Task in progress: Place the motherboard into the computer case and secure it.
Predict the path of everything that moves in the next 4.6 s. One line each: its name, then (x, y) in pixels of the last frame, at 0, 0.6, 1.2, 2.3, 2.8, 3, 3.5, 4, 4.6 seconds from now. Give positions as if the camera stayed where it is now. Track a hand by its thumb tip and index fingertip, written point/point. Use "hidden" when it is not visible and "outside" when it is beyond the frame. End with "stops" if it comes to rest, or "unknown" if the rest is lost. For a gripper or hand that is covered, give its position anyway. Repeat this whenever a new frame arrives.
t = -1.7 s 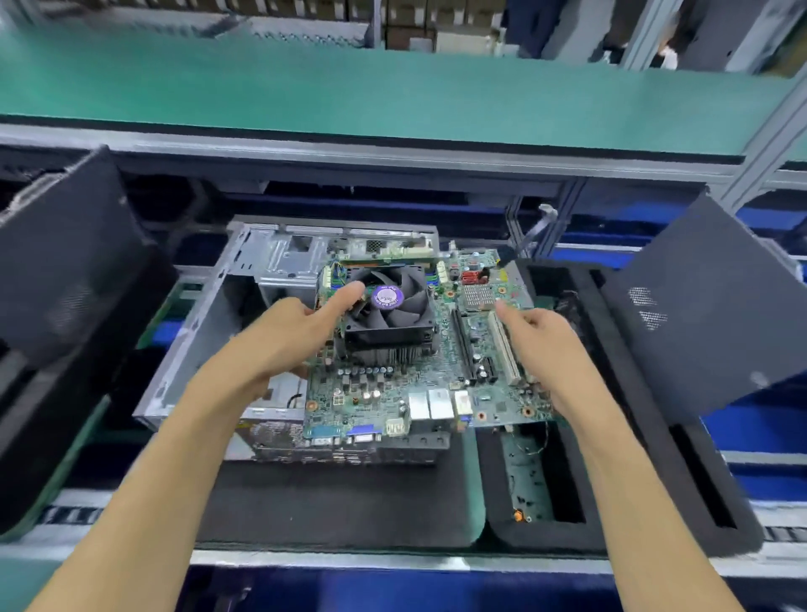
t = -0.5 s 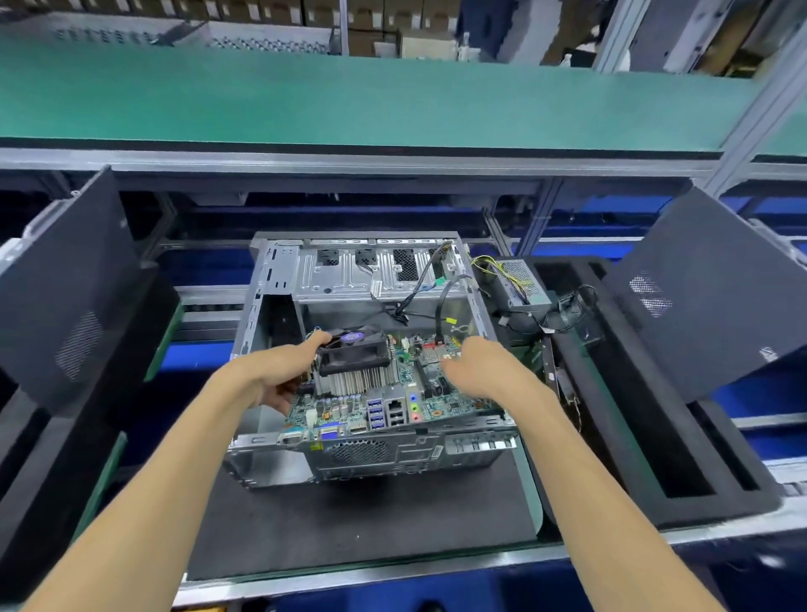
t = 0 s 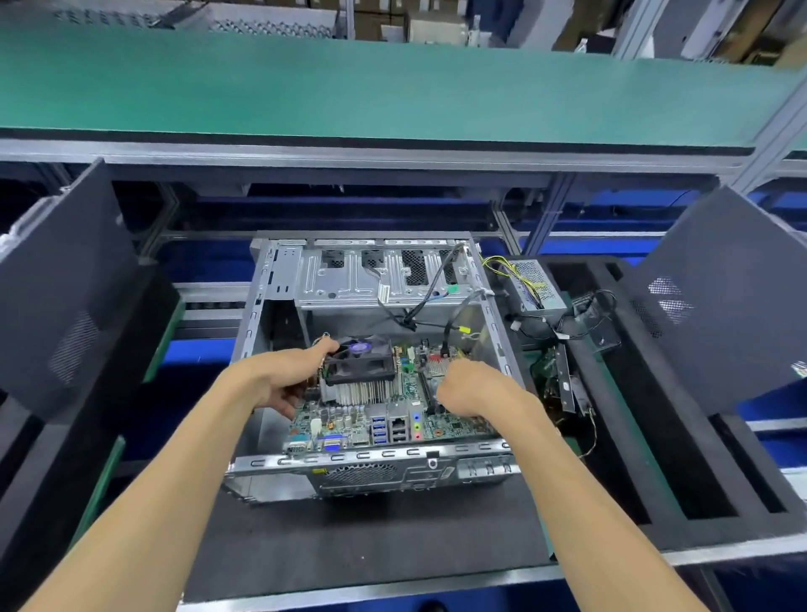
green motherboard with cooling fan: (385, 394) (396, 388) (399, 388) (399, 376) stops
short black cable with white tag: hidden hidden hidden (382, 444) (377, 444) (376, 444) (384, 442) (370, 447) (366, 448)
left hand: (336, 342)/(325, 371) (359, 336)/(335, 356) (356, 353)/(337, 371) (364, 447)/(346, 444) (349, 456)/(355, 453) (344, 455)/(353, 454) (344, 458)/(376, 455) (366, 451)/(376, 435) (371, 439)/(371, 445)
right hand: (458, 387)/(460, 404) (444, 387)/(460, 368) (453, 387)/(460, 342) (452, 377)/(455, 333) (446, 371)/(460, 330) (445, 366)/(459, 342) (444, 365)/(451, 359) (444, 370)/(451, 355) (439, 374)/(448, 373)

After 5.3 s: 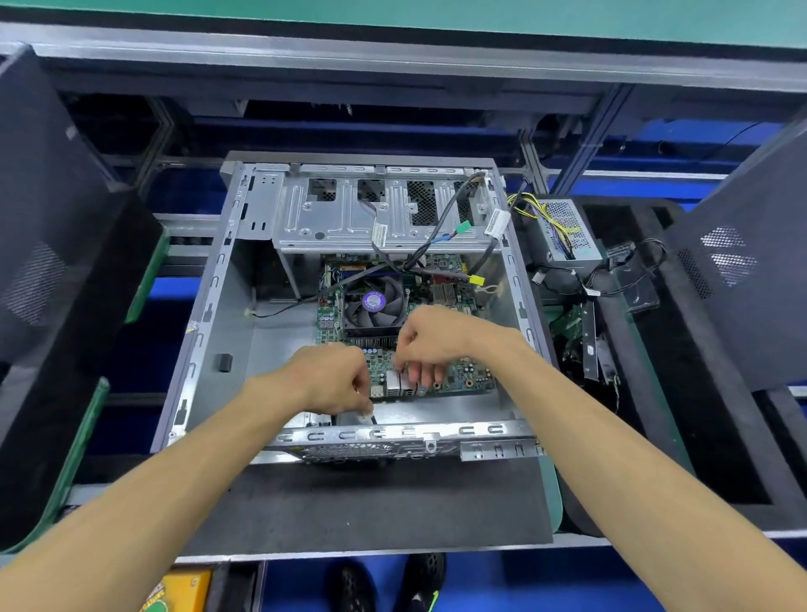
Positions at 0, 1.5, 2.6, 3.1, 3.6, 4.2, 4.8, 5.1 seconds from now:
left hand: (377, 406)/(365, 401) (371, 406)/(378, 410) (363, 395)/(373, 408) (384, 366)/(391, 378) (375, 410)/(395, 416) (369, 490)/(362, 499) (378, 472)/(378, 467) (372, 472)/(374, 470)
right hand: (396, 362)/(404, 372) (399, 362)/(402, 380) (411, 351)/(407, 373) (381, 345)/(383, 365) (406, 407)/(396, 420) (412, 482)/(402, 494) (396, 471)/(384, 473) (387, 467)/(380, 477)

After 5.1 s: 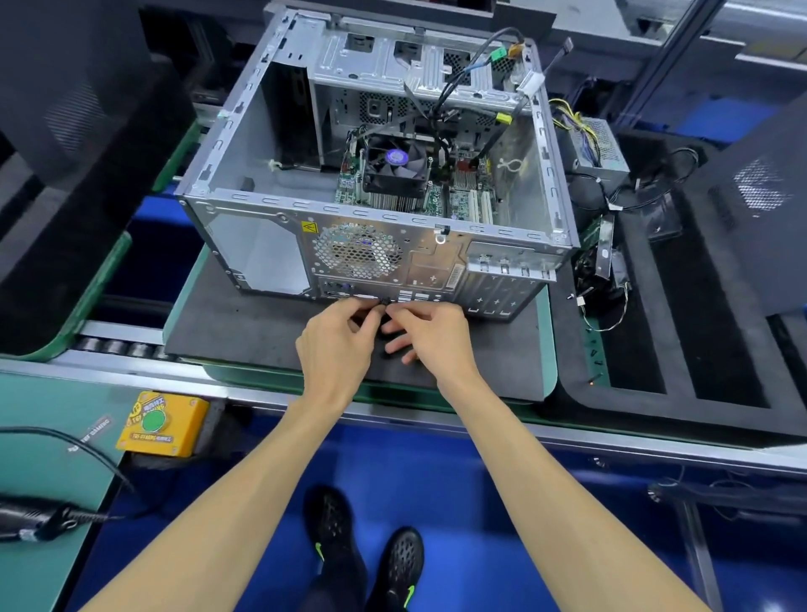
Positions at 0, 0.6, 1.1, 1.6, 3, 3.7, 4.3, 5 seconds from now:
short black cable with white tag: hidden hidden hidden hidden (338, 168) (339, 166) (345, 161) (317, 232)
left hand: (377, 305)/(379, 308) (382, 292)/(374, 306) (389, 237)/(372, 259) (384, 129)/(391, 131) (367, 143)/(375, 142) (359, 146)/(369, 141) (363, 119)/(377, 143) (358, 218)/(357, 217)
right hand: (392, 308)/(384, 313) (394, 310)/(384, 319) (400, 241)/(401, 272) (407, 137)/(404, 144) (375, 149)/(369, 159) (369, 148)/(375, 142) (366, 129)/(374, 118) (401, 239)/(399, 219)

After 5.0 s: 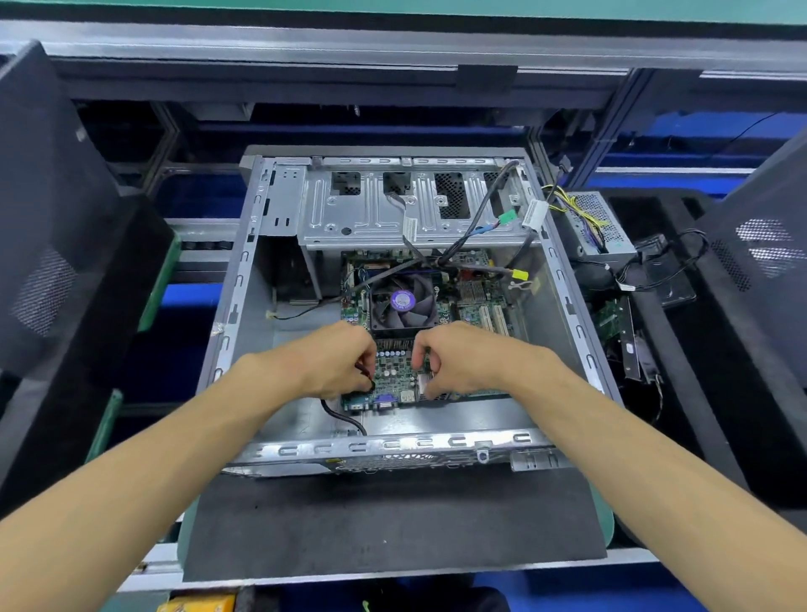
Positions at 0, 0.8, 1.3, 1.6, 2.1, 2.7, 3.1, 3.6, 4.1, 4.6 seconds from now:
green motherboard with cooling fan: (427, 326) (427, 326) (427, 326) (427, 326) (427, 326) (427, 326) (429, 329) (428, 330) (436, 347) (439, 364)
short black cable with white tag: (330, 410) (361, 407) (374, 411) (377, 413) (375, 414) (382, 410) (368, 380) stops
left hand: (371, 378)/(369, 376) (367, 379)/(365, 378) (365, 379)/(364, 378) (372, 383)/(365, 380) (368, 385)/(366, 386) (370, 387)/(364, 380) (397, 351)/(354, 283) (402, 352)/(379, 289) (408, 368)/(396, 299) (408, 392)/(397, 317)
right hand: (420, 394)/(414, 367) (426, 389)/(423, 374) (430, 388)/(432, 377) (427, 397)/(429, 376) (438, 389)/(423, 375) (440, 386)/(434, 377) (424, 340)/(454, 277) (413, 340)/(421, 293) (425, 362)/(419, 301) (425, 382)/(412, 309)

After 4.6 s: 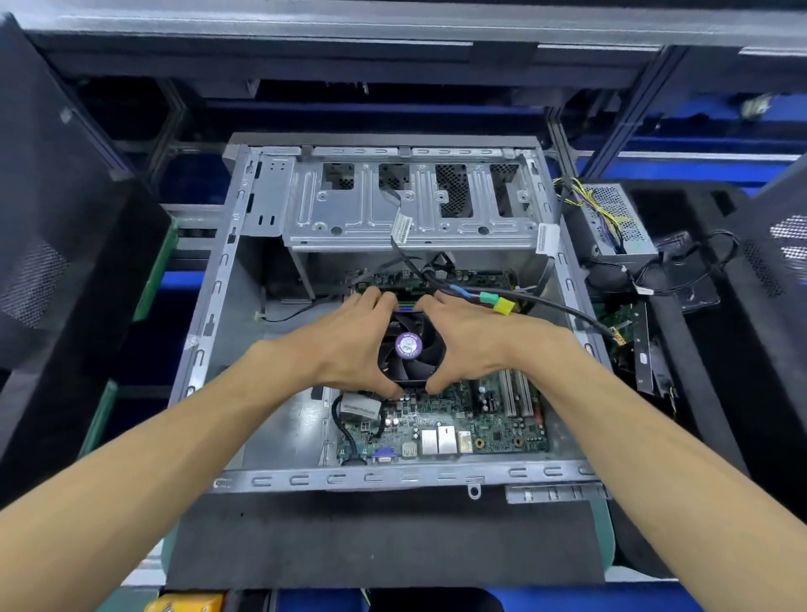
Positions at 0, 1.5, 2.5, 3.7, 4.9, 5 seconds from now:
green motherboard with cooling fan: (435, 374) (434, 393) (435, 401) (427, 379) stops
left hand: (402, 403)/(393, 321) (402, 424)/(391, 335) (396, 367)/(381, 326) (387, 361)/(390, 317) (390, 334)/(391, 319) (387, 333)/(390, 323)
right hand: (420, 393)/(410, 312) (424, 416)/(406, 328) (423, 429)/(400, 335) (412, 404)/(394, 328) (394, 340)/(403, 331) (401, 349)/(407, 334)

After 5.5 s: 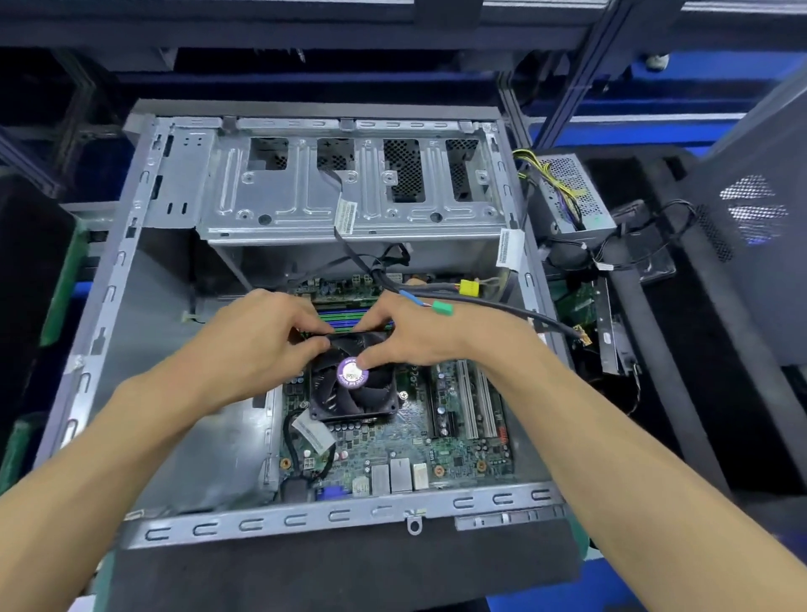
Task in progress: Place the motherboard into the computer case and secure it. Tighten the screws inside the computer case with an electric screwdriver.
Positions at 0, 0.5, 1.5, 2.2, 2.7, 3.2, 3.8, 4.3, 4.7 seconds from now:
left hand: (329, 335)/(337, 329) (331, 338)/(342, 331) (329, 328)/(340, 329) (304, 312)/(342, 300) (351, 325)/(391, 288) (329, 445)/(366, 412) outside outside outside
right hand: (352, 362)/(362, 326) (353, 364)/(363, 336) (346, 340)/(372, 347) (353, 336)/(342, 316) (534, 324)/(515, 292) (546, 427)/(541, 440) outside outside outside

